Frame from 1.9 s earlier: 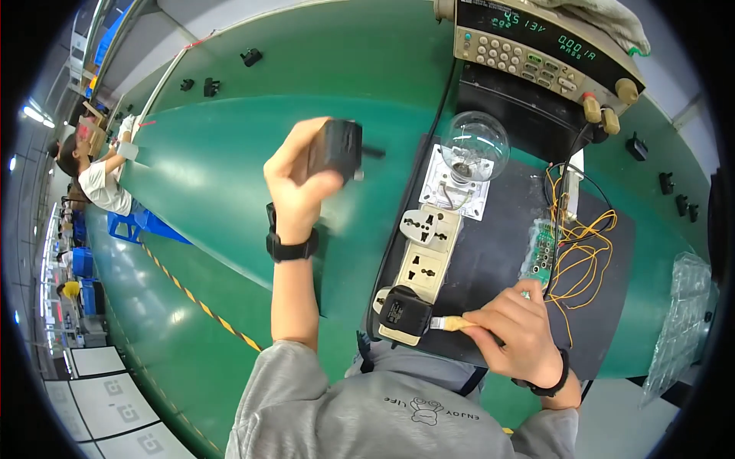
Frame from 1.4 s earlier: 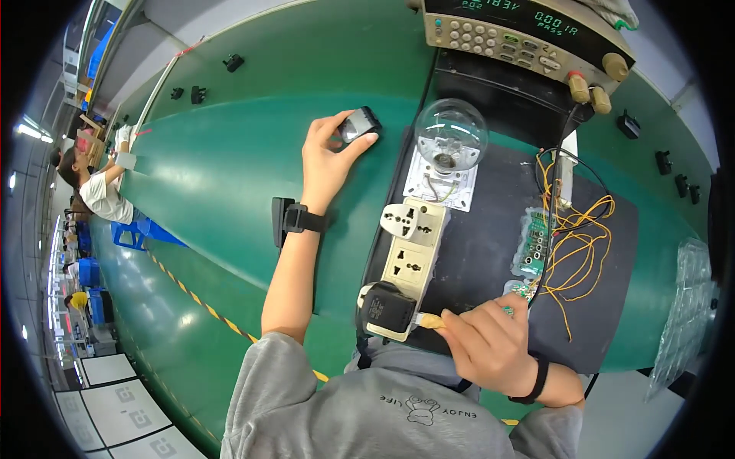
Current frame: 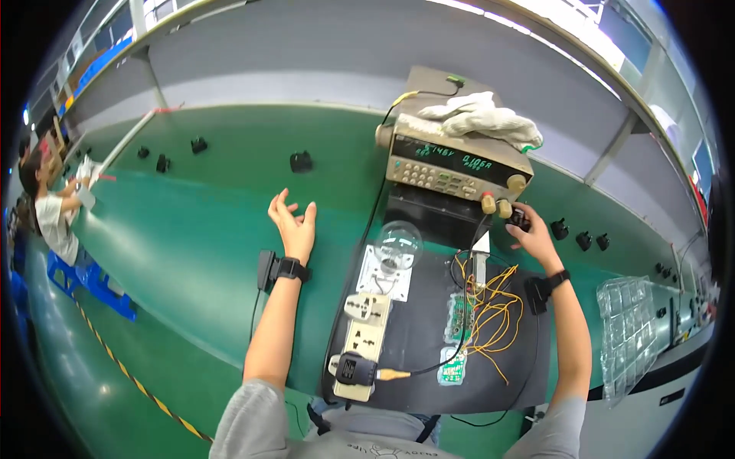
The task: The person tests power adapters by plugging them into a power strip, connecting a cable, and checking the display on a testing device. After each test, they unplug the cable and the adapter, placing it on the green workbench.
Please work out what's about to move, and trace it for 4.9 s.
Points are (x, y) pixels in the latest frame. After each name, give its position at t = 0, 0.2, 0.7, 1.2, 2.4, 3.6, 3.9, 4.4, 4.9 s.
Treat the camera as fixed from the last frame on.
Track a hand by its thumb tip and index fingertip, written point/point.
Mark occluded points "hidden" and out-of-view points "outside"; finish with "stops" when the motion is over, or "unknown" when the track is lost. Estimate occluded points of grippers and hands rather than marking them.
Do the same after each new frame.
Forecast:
black power adapter: (356, 369) (356, 369) (356, 369) (356, 369) (310, 214) (258, 170) stops
black power adapter: (519, 219) (514, 250) (372, 303) stops
black power adapter: hidden hidden hidden hidden hidden (529, 230) (510, 277) (416, 359) (381, 366)
test cable with yellow USB plug: (390, 374) (390, 374) (390, 374) (390, 374) (405, 308) stops
left hand: (311, 205)/(285, 188) (315, 212)/(292, 195) (328, 221)/(307, 208) (370, 250)/(371, 238) (321, 221)/(311, 201) (315, 186)/(288, 166) (315, 208)/(288, 186) (308, 216)/(286, 201) (314, 214)/(292, 199)
right hand: (508, 229)/(513, 210) (511, 266)/(523, 232) (395, 320)/(380, 283) (410, 356)/(409, 316) (417, 316)/(418, 309) (547, 223)/(533, 215) (533, 282)/(509, 250) (426, 374)/(416, 316) (383, 384)/(377, 310)

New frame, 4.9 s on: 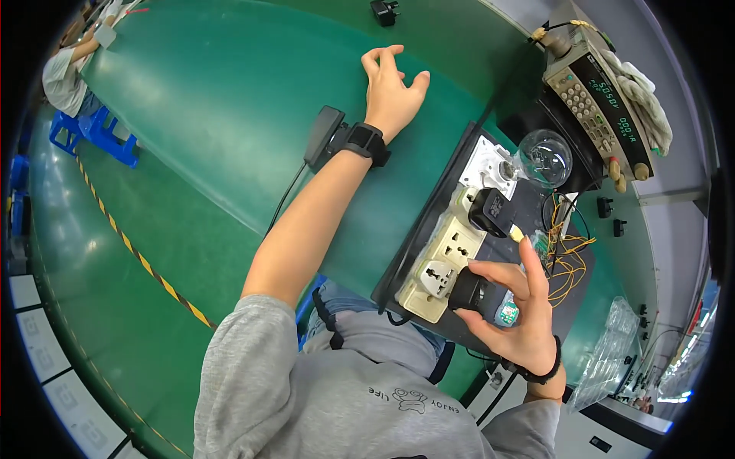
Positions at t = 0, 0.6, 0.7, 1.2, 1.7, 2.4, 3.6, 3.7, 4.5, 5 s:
black power adapter: (491, 211) (491, 211) (491, 211) (491, 211) (491, 211) (451, 86) (442, 11) stops
black power adapter: (475, 294) (436, 291) (438, 290) (455, 287) stops
black power adapter: hidden hidden hidden hidden hidden hidden (600, 238) (581, 244) (477, 211) (495, 213)
test cable with yellow USB plug: (517, 233) (517, 233) (517, 233) (522, 239) (478, 305) (486, 303) (492, 304) (492, 304) (492, 304) (479, 303)
left hand: (425, 78)/(400, 50) (421, 74)/(400, 49) (432, 75)/(420, 59) (477, 232)/(493, 180) (465, 235)/(492, 197) (444, 92)/(424, 64) (419, 58)/(391, 21) (419, 72)/(391, 39) (440, 100)/(418, 74) (432, 100)/(412, 73)
right hand: (464, 314)/(525, 231) (432, 307)/(434, 258) (432, 308)/(439, 257) (526, 253)/(532, 246) (480, 312)/(485, 305) (480, 313)/(494, 299) (595, 255)/(630, 218) (573, 265)/(609, 214) (483, 231)/(482, 199) (477, 320)/(487, 300)

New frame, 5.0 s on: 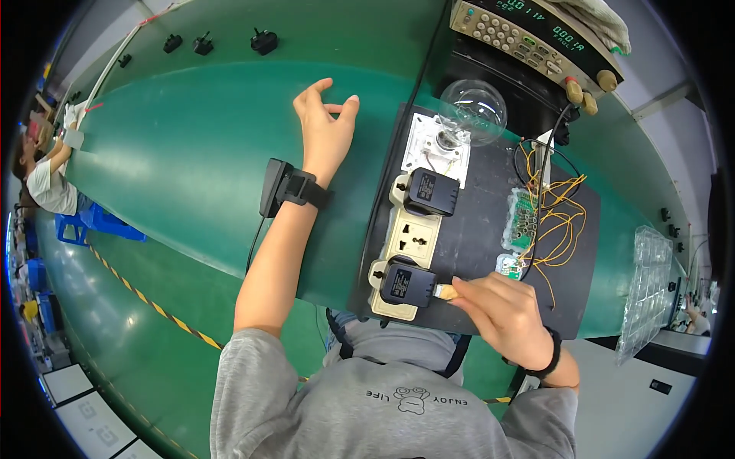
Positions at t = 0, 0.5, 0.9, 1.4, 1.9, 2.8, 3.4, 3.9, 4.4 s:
black power adapter: (408, 283) (408, 283) (408, 283) (408, 283) (408, 283) (399, 287) (347, 95) (307, 21) (307, 21)
black power adapter: (601, 140) (601, 140) (601, 140) (601, 140) (601, 140) (601, 140) (634, 197) (493, 305) (380, 305)
test cable with yellow USB plug: (447, 291) (441, 294) (442, 294) (442, 294) (469, 207) (474, 214) stops
left hand: (355, 101)/(329, 83) (348, 106)/(325, 88) (351, 103)/(328, 85) (349, 102)/(332, 88) (350, 103)/(340, 93) (393, 307)/(411, 265) (361, 134)/(345, 82) (343, 63)/(293, 44) (322, 83)/(293, 72)
right hand: (458, 307)/(460, 285) (451, 305)/(453, 288) (451, 305)/(453, 286) (452, 304)/(454, 285) (476, 218)/(479, 203) (570, 146)/(572, 114) (593, 213)/(606, 186) (482, 302)/(502, 252) (422, 308)/(404, 271)

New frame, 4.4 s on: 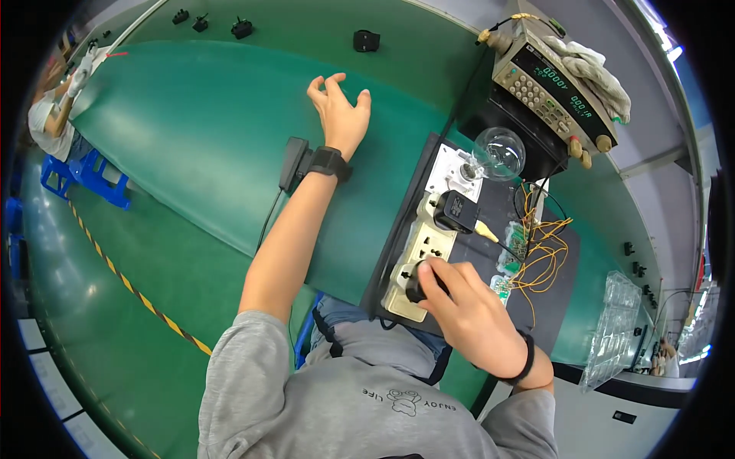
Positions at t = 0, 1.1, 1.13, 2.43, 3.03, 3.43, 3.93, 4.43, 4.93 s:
black power adapter: (456, 212) (456, 212) (456, 212) (456, 212) (465, 206) (465, 107) (415, 67) (409, 30) (409, 30)
black power adapter: hidden hidden hidden hidden hidden hidden (574, 188) (481, 209) (447, 198)
test cable with yellow USB plug: (485, 232) (477, 227) (478, 228) (462, 291) stops
left hand: (363, 93)/(338, 75) (361, 107)/(345, 87) (361, 107)/(345, 87) (419, 124)/(416, 109) (435, 240)/(456, 195) (420, 141)/(405, 95) (400, 80)/(377, 57) (383, 83)/(363, 66) (379, 95)/(368, 81)
right hand: (431, 306)/(427, 267) (478, 239)/(485, 236) (478, 238)/(485, 236) (459, 305)/(467, 287) (492, 286)/(510, 258) (543, 163)/(554, 149) (575, 191)/(587, 169) (486, 233)/(497, 184) (438, 226)/(435, 194)

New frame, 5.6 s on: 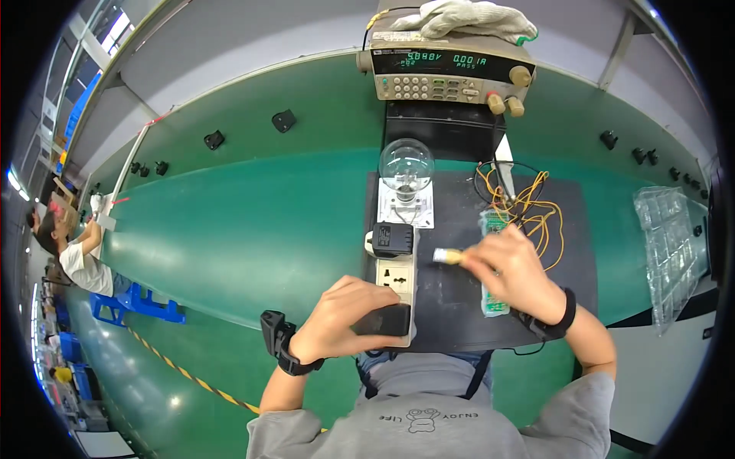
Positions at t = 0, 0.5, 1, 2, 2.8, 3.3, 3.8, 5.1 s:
black power adapter: (385, 320) (309, 178) (306, 142) (228, 136) stops
black power adapter: (393, 239) (393, 239) (393, 239) (393, 239) (393, 239) (393, 239) (400, 242) (309, 141)
black power adapter: (609, 139) (609, 139) (609, 139) (584, 137) (393, 309) (386, 318) stops
test cable with yellow USB plug: (449, 256) (427, 244) (429, 245) (429, 245) (429, 245) (429, 245) (428, 246) (425, 322)
left hand: (392, 343)/(389, 302) (327, 185)/(307, 168) (326, 137)/(307, 133) (320, 131)/(290, 126) (350, 173)/(333, 159) (355, 172)/(343, 160) (401, 270)/(404, 228) (323, 146)/(298, 137)
right hand: (468, 269)/(471, 264) (446, 249)/(445, 243) (464, 237)/(470, 219) (586, 133)/(578, 135) (422, 339)/(395, 280) (408, 337)/(378, 302) (443, 259)/(444, 240) (438, 331)/(438, 315)

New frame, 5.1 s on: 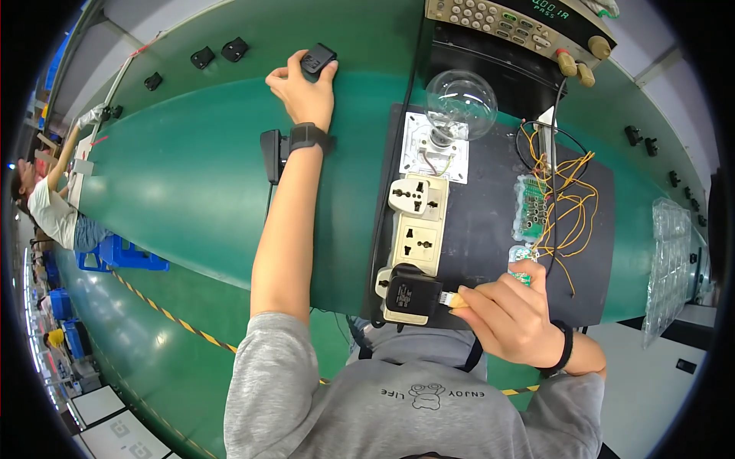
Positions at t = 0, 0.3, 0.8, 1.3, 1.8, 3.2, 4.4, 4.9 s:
black power adapter: (318, 61) (316, 64) (272, 66) stops
black power adapter: (413, 293) (413, 293) (413, 293) (413, 293) (413, 293) (413, 293) (328, 316) (328, 54)
black power adapter: (633, 135) (633, 135) (633, 135) (627, 131) (622, 178) (418, 203) (435, 197) (435, 197)
test cable with yellow USB plug: (455, 301) (451, 299) (460, 299) (460, 299) (460, 299) (460, 299) (468, 207) (471, 209)
left hand: (338, 65)/(307, 52) (332, 68)/(307, 55) (309, 74)/(276, 64) (328, 73)/(300, 62) (341, 79)/(327, 69) (375, 108)/(363, 94) (376, 301)/(336, 255) (337, 55)/(316, 45)
right hand: (463, 309)/(469, 293) (456, 314)/(464, 287) (614, 133)/(627, 129) (617, 132)/(621, 129) (631, 165)/(607, 142) (442, 227)/(414, 178) (476, 219)/(475, 203) (474, 219)/(482, 192)

